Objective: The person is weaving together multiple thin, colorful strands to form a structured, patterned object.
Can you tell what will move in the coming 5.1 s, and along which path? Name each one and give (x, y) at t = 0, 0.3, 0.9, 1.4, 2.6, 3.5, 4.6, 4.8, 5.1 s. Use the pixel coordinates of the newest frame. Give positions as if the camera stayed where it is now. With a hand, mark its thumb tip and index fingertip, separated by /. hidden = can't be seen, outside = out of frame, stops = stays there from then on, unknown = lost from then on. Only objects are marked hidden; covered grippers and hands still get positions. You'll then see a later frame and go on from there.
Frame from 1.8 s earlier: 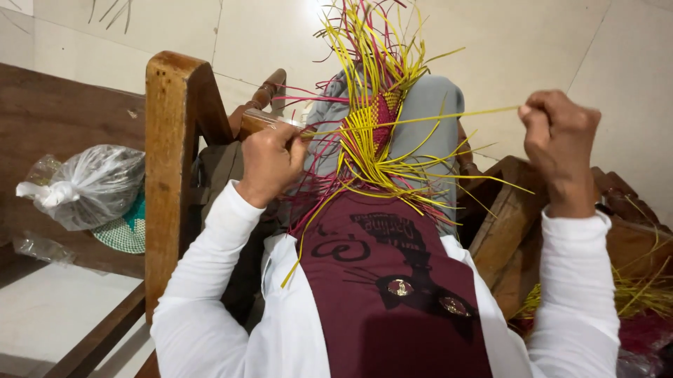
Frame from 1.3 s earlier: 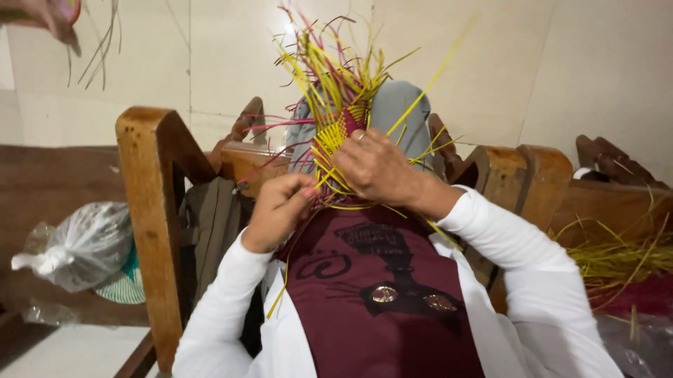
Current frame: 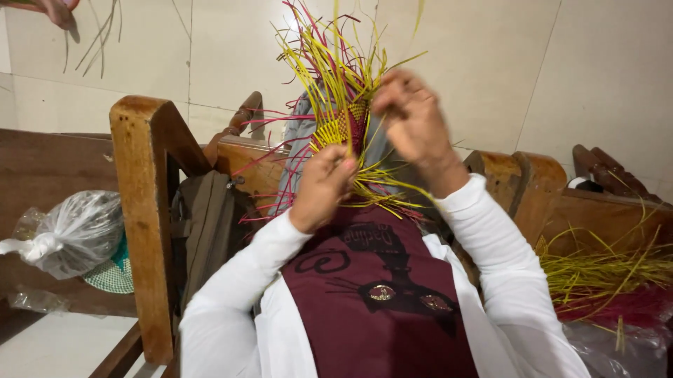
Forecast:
yellow and magenta woven straw piece: (342, 124) (342, 124) (342, 124) (342, 124) (342, 124) (336, 135) (349, 139) stops
long yellow straw strand: (370, 142) (323, 137) hidden hidden hidden hidden (404, 210) (463, 229) (402, 154)
left hand: (352, 161)/(350, 166) (272, 200)/(271, 201) (223, 195)/(222, 202) (77, 236)/(104, 229) (243, 219)/(239, 207) (312, 136)/(306, 153) (370, 213)/(362, 222) (391, 217)/(384, 222) (351, 182)/(352, 185)
right hand: (388, 92)/(388, 87) (382, 103)/(383, 101) (214, 184)/(218, 184) (242, 185)/(220, 196) (268, 217)/(269, 206) (323, 195)/(324, 195) (434, 208)/(427, 209) (538, 247)/(527, 251) outside

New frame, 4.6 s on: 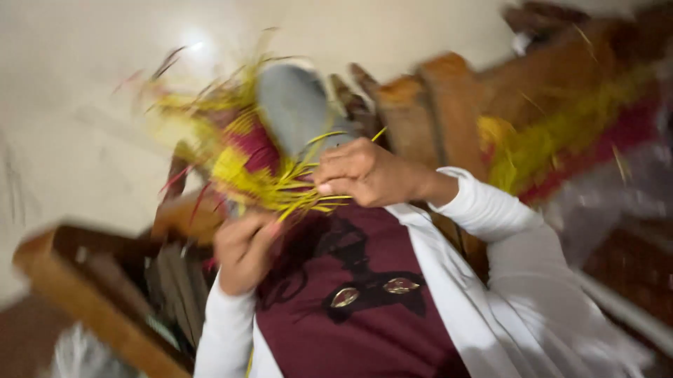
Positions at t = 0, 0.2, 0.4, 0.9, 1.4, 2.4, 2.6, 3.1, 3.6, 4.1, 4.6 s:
long yellow straw strand: (303, 202) (362, 188) (275, 148) (265, 137) (277, 138) (392, 189) (347, 164) (220, 94) (257, 135) (295, 177) (249, 268)
long magenta straw strand: hidden hidden hidden hidden hidden (347, 164) (360, 103) (277, 126) (252, 136) hidden hidden
left hand: (277, 223)/(281, 233) (289, 220)/(293, 223) (236, 210)/(243, 209) (232, 199)/(244, 205) (250, 196)/(256, 201) (327, 231)/(323, 244) (262, 224)/(263, 230) (252, 107)/(243, 111) (144, 132)/(165, 135) (215, 187)/(211, 180) unknown
right hand: (318, 188)/(318, 190) (433, 164)/(433, 170) (639, 100)/(648, 103) (574, 166)/(570, 161) (660, 150)/(661, 157) (370, 123)/(376, 128) (431, 48)/(423, 48) (290, 93)/(290, 97) (293, 118)/(299, 127) (213, 180)/(208, 181) (186, 212)/(179, 216)

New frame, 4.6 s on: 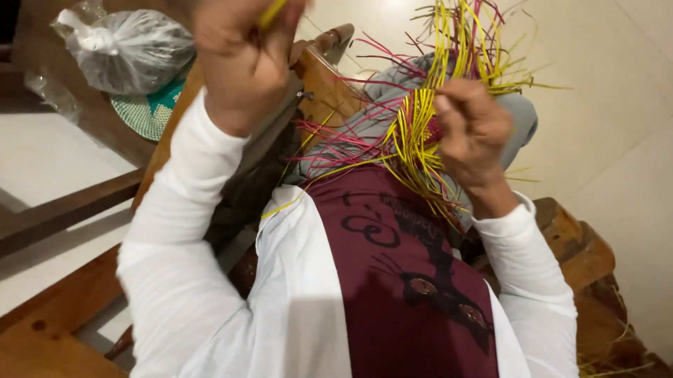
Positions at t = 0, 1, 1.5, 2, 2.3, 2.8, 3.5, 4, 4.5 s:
long yellow straw strand: (409, 179) (218, 166) (378, 106) (447, 103) (429, 113) (348, 127) (407, 73) (452, 94) (451, 85)
long magenta straw strand: hidden hidden hidden hidden (347, 74) (359, 71) (423, 40) (387, 71) (429, 69)
right hand: (443, 99)/(438, 94) (279, 201)/(272, 208) (328, 135)/(326, 103) (442, 117)/(434, 114) (439, 118)/(438, 114) (451, 118)/(451, 115) (474, 92)/(474, 86) (450, 101)/(449, 99) (470, 93)/(480, 82)

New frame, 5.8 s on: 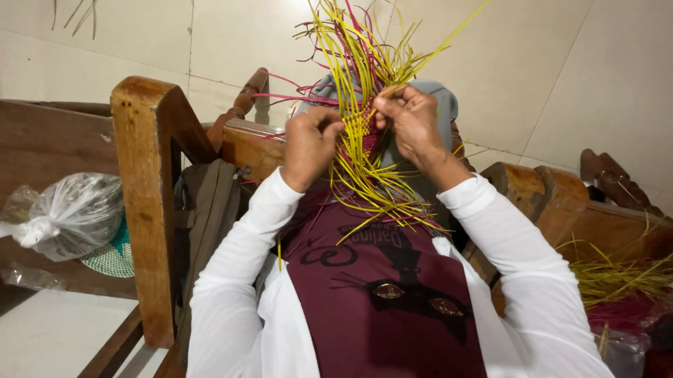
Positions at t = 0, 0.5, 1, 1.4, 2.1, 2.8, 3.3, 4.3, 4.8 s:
yellow and magenta woven straw piece: (360, 128) (358, 129) (356, 130) (356, 135) (340, 141) (347, 141) (346, 143) (354, 138) (359, 136)
long yellow straw strand: (433, 55) (445, 91) (455, 99) (446, 112) (418, 99) hidden hidden hidden hidden
left hand: (346, 123)/(341, 122) (339, 117)/(335, 114) (345, 113)/(350, 114) (347, 117)/(346, 118) (326, 129)/(330, 128) (333, 129)/(333, 133) (338, 127)/(338, 129) (346, 118)/(351, 115) (348, 128)/(344, 127)
right hand: (374, 100)/(380, 95) (376, 101)/(382, 97) (363, 105)/(368, 102) (361, 107)/(366, 106) (345, 146)/(330, 117) (337, 111)/(337, 110) (344, 130)/(341, 127) (355, 116)/(353, 111) (353, 113)/(357, 115)

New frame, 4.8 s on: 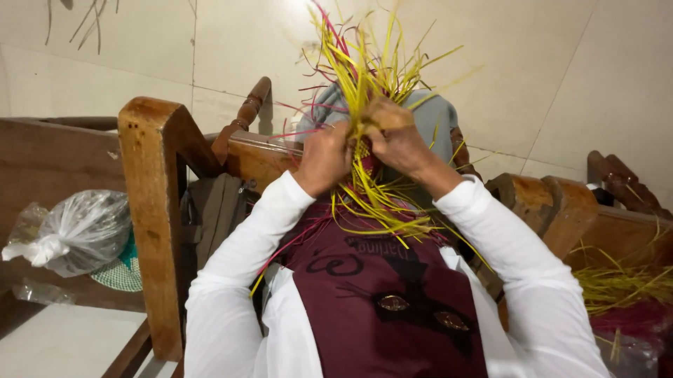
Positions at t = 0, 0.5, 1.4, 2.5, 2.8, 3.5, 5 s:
yellow and magenta woven straw piece: (363, 147) (361, 138) (356, 150) (355, 134) (343, 151) (349, 148) (353, 148)
left hand: (351, 139)/(348, 137) (348, 128)/(354, 131) (354, 136)/(350, 132) (337, 134)/(328, 133) (330, 137)/(336, 135) (343, 130)/(347, 128) (346, 126)/(347, 128)
right hand: (356, 124)/(361, 126) (368, 156)/(369, 158) (360, 139)/(353, 133) (314, 164)/(305, 157) (344, 138)/(333, 124) (347, 122)/(348, 120) (349, 141)/(350, 141)

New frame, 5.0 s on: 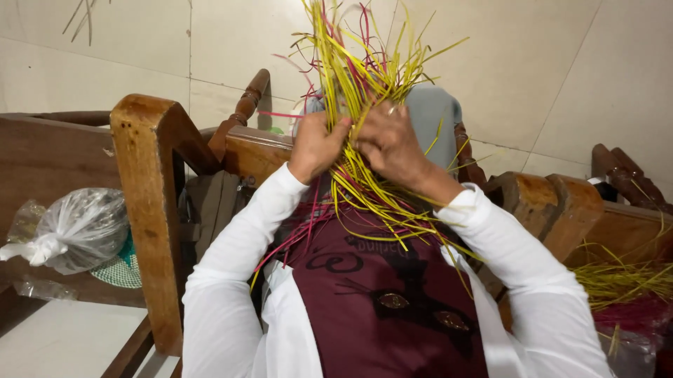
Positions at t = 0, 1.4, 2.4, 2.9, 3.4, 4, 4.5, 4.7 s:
left hand: (347, 124)/(348, 126) (352, 130)/(353, 127) (347, 135)/(338, 127) (346, 132)/(337, 131) (330, 137)/(331, 141) (341, 139)/(339, 142) (329, 137)/(334, 145) (336, 139)/(336, 145)
right hand: (350, 140)/(351, 140) (361, 131)/(362, 124) (347, 139)/(339, 130) (288, 173)/(283, 175) (339, 138)/(332, 128) (339, 126)/(339, 130) (334, 142)/(335, 142) (349, 144)/(341, 142)

